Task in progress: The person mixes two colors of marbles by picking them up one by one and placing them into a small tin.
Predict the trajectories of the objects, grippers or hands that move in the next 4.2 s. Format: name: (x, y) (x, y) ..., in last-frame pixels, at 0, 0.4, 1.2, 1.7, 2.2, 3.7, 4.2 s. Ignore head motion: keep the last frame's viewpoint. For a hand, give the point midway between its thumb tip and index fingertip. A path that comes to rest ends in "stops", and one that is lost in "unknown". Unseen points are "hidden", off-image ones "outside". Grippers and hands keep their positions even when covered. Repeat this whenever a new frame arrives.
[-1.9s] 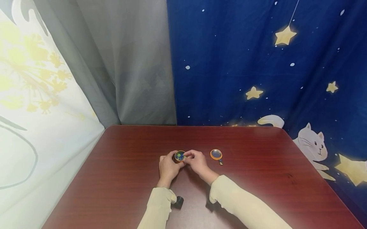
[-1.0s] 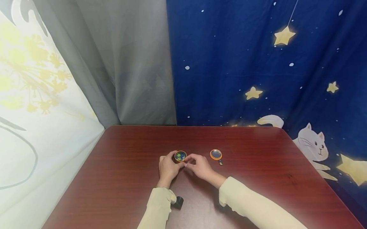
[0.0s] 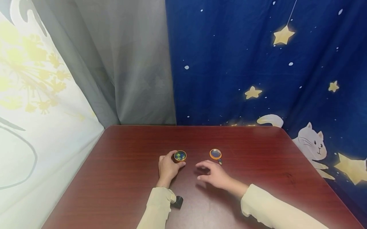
right hand: (193, 173) (202, 175) (213, 173) (217, 167) stops

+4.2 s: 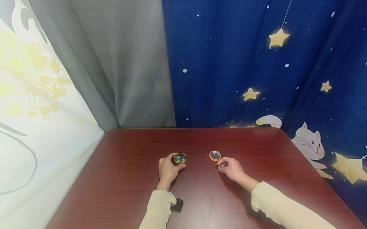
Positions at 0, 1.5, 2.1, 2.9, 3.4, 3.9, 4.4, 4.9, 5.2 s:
green glass marble: (219, 167) (197, 170) (192, 165) (185, 160) (183, 159) (183, 159) (182, 159) hidden hidden
right hand: (216, 169) (193, 171) (188, 166) (182, 161) (180, 160) (180, 161) (182, 163) (184, 168) (185, 169)

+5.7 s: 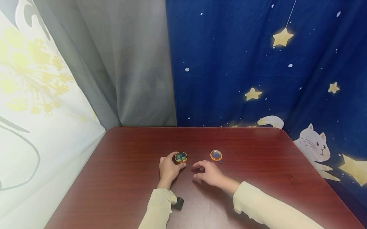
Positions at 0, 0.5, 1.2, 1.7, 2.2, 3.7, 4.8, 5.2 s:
blue glass marble: (220, 162) (220, 162) (220, 162) (220, 162) hidden (219, 163) (212, 168) (206, 168)
right hand: (190, 173) (196, 175) (205, 176) (209, 174) (212, 170) (213, 167) (209, 170) (203, 170)

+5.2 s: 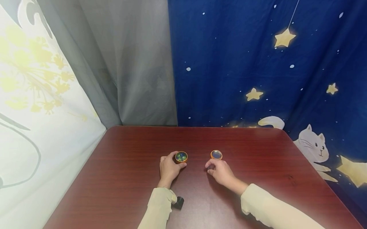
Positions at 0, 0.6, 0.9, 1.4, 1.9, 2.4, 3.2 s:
blue glass marble: (208, 169) (202, 167) (199, 166) (193, 163) (188, 159) (184, 157) (183, 157)
right hand: (204, 171) (199, 169) (195, 167) (188, 164) (183, 160) (181, 159) (181, 158)

